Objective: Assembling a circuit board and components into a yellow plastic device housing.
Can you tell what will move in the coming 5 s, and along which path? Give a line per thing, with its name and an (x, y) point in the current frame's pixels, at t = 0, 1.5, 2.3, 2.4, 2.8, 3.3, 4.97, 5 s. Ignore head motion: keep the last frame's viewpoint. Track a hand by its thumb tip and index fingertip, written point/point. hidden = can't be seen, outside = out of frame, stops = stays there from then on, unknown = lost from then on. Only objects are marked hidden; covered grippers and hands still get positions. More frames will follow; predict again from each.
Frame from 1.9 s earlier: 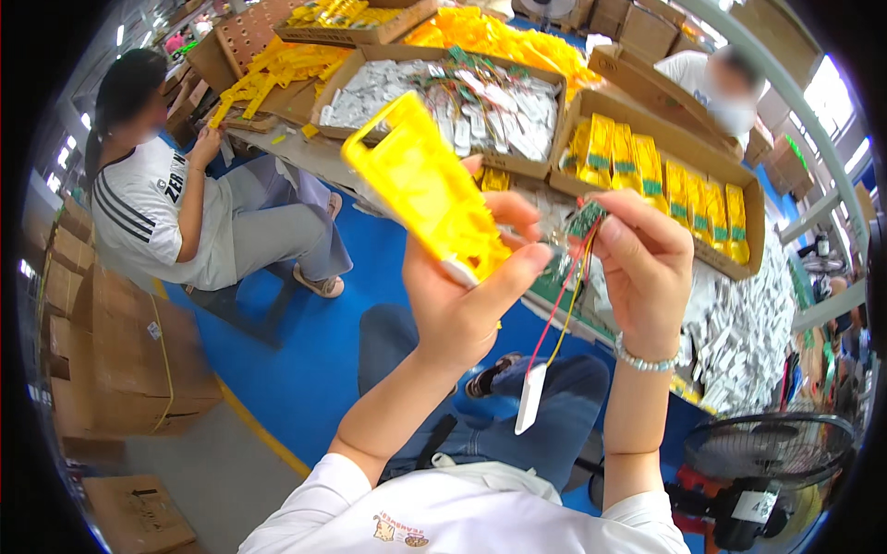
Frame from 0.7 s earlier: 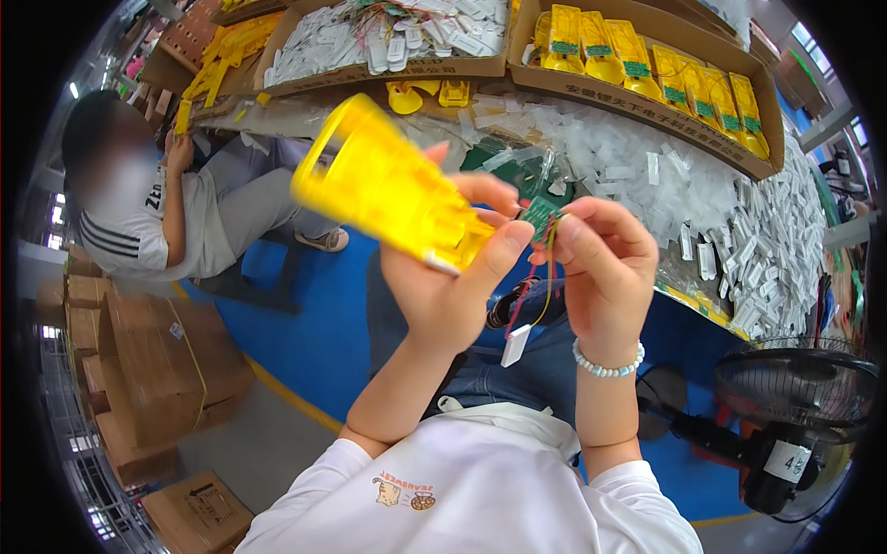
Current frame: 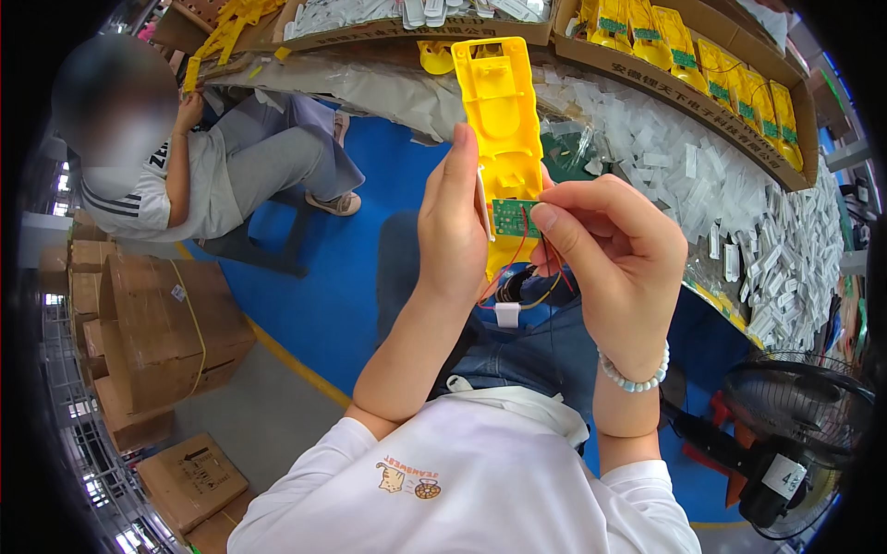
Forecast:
yellow plastic housing: (502, 145) (529, 168) (534, 187) (535, 188) (543, 183) (545, 178) (544, 185) (540, 183)
green circuit board with wires and white module: (516, 217) (531, 240) (534, 259) (534, 260) (540, 253) stops
left hand: (448, 129)/(526, 137) (465, 137)/(544, 135) (471, 152)/(556, 143) (474, 154)/(559, 146) (482, 146)/(562, 142) (478, 141)/(559, 139) (486, 153)/(557, 142) (484, 154)/(553, 143)
right hand: (545, 215)/(549, 209) (561, 225)/(565, 174) (564, 252)/(557, 173) (568, 259)/(556, 177) (573, 240)/(597, 167) (577, 251)/(591, 202) (577, 251)/(585, 225) (572, 249)/(580, 225)

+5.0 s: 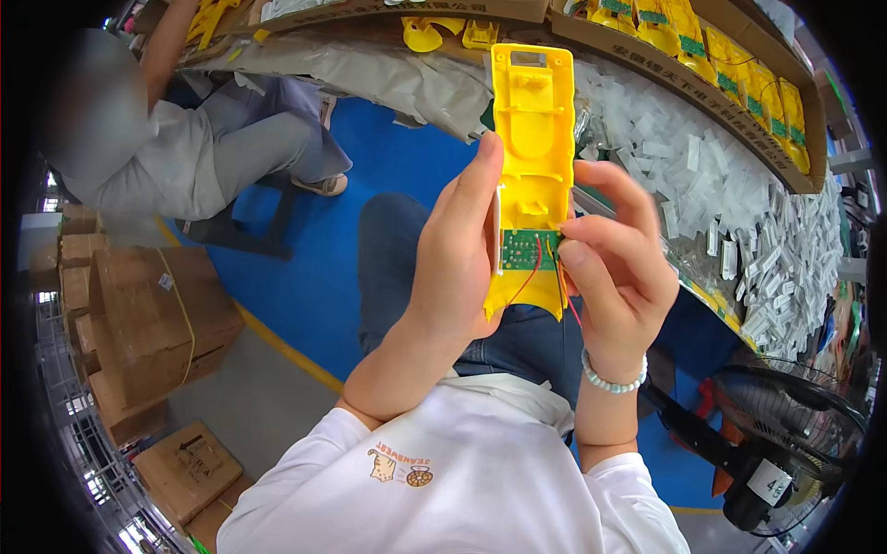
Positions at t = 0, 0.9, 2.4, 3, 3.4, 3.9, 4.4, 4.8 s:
yellow plastic housing: (532, 175) (519, 171) (509, 175) (518, 182) (530, 199) (544, 212) (543, 216) (547, 223)
green circuit board with wires and white module: (528, 249) (514, 233) (509, 242) (518, 257) (521, 283) (526, 296) (525, 300) (528, 303)
left hand: (469, 140)/(549, 129) (467, 141)/(536, 153) (457, 145)/(522, 149) (460, 151)/(531, 153) (458, 165)/(550, 162) (474, 173)/(565, 171) (477, 179)/(566, 170) (484, 185)/(572, 181)
right hand: (566, 250)/(576, 224) (536, 259)/(544, 225) (537, 252)/(547, 230) (554, 253)/(577, 201) (551, 273)/(582, 185) (559, 302)/(559, 197) (557, 305)/(552, 206) (559, 305)/(556, 215)

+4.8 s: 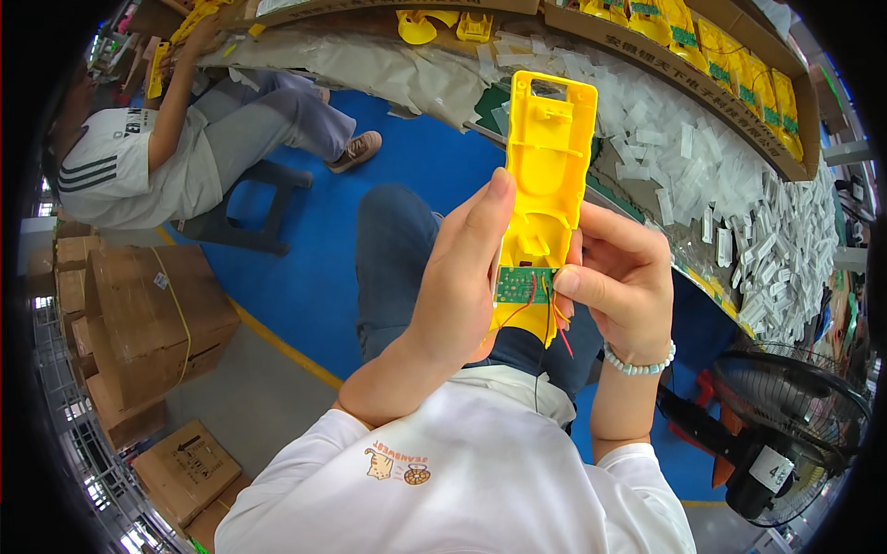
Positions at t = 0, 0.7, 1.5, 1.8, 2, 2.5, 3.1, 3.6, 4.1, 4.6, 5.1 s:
yellow plastic housing: (542, 205) (544, 208) (545, 185) (536, 178) (538, 178) (527, 180) (509, 170) (519, 179) (524, 125) (517, 80) (519, 109)
green circuit board with wires and white module: (525, 285) (527, 286) (530, 261) (530, 253) (519, 256) (508, 254) (507, 243) (511, 252) (525, 197) (517, 148) (509, 175)
left hand: (479, 167)/(566, 164) (482, 173)/(570, 175) (485, 160)/(537, 159) (494, 166)/(535, 149) (490, 163)/(533, 147) (488, 173)/(528, 148) (457, 149)/(519, 142) (469, 159)/(523, 142) (446, 97)/(544, 117) (487, 74)/(521, 53) (485, 106)/(519, 98)
right hand: (556, 287)/(551, 198) (559, 278)/(554, 202) (559, 258)/(554, 189) (549, 261)/(559, 173) (531, 252)/(547, 158) (517, 243)/(534, 155) (530, 249)/(524, 148) (542, 248)/(535, 169) (547, 281)/(544, 209) (554, 301)/(561, 270) (624, 305)/(628, 279)

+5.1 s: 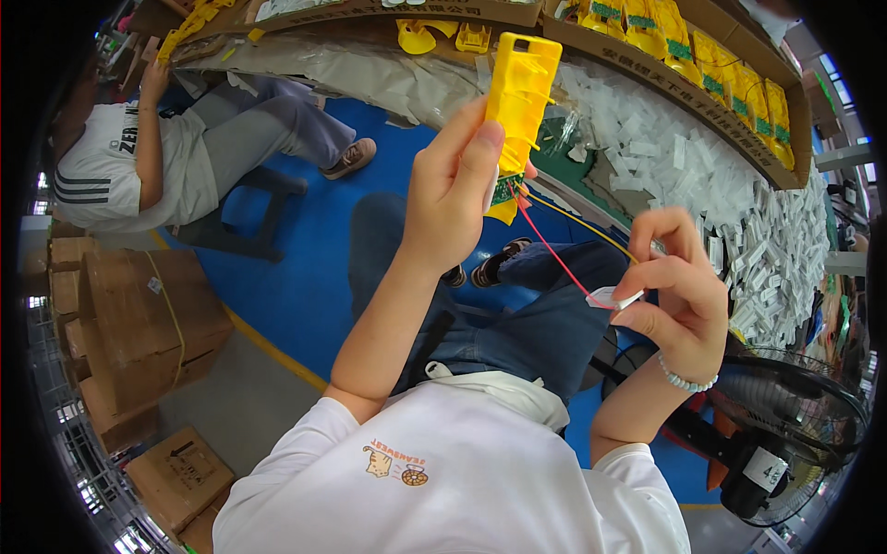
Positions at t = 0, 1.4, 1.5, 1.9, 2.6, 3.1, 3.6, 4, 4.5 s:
yellow plastic housing: (516, 125) (568, 248) (562, 247) (565, 274) (548, 267) (532, 254) (622, 212) (721, 70) hidden
green circuit board with wires and white module: (506, 190) (528, 317) (525, 316) (525, 344) (520, 328) (498, 312) (671, 140) (716, 87) hidden
left hand: (484, 122)/(516, 113) (530, 247)/(567, 221) (531, 248)/(564, 222) (518, 252)/(567, 252) (515, 254)/(552, 257) (494, 273)/(495, 254) (516, 233)/(520, 194) (477, 252)/(482, 250) (473, 268)/(480, 260)
right hand: (616, 314)/(621, 289) (614, 212)/(641, 208) (614, 192)/(620, 173) (594, 213)/(601, 178) (547, 224)/(537, 207) (552, 279)/(553, 207) (646, 210)/(664, 179) (731, 59)/(731, 61) outside

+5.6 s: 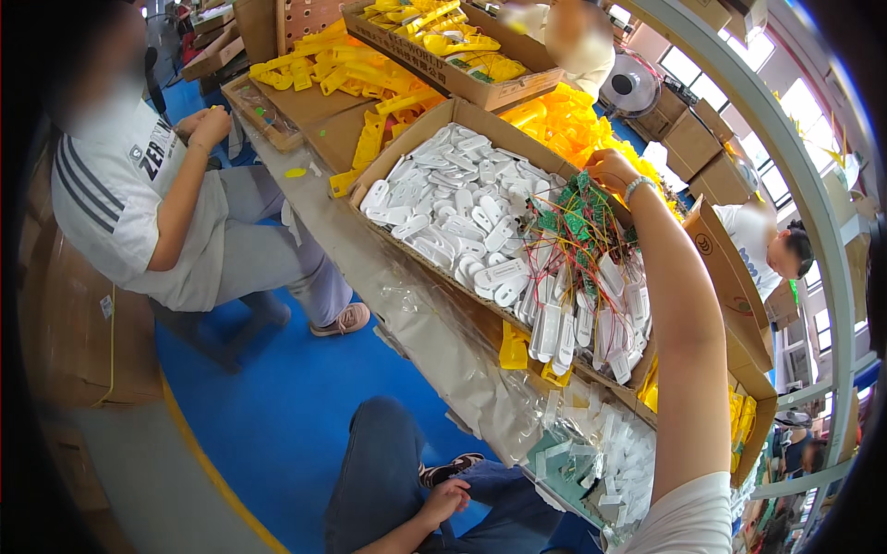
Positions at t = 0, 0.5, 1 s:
right hand: (584, 172)/(584, 173) (591, 170)/(588, 158) (618, 165)/(616, 161)

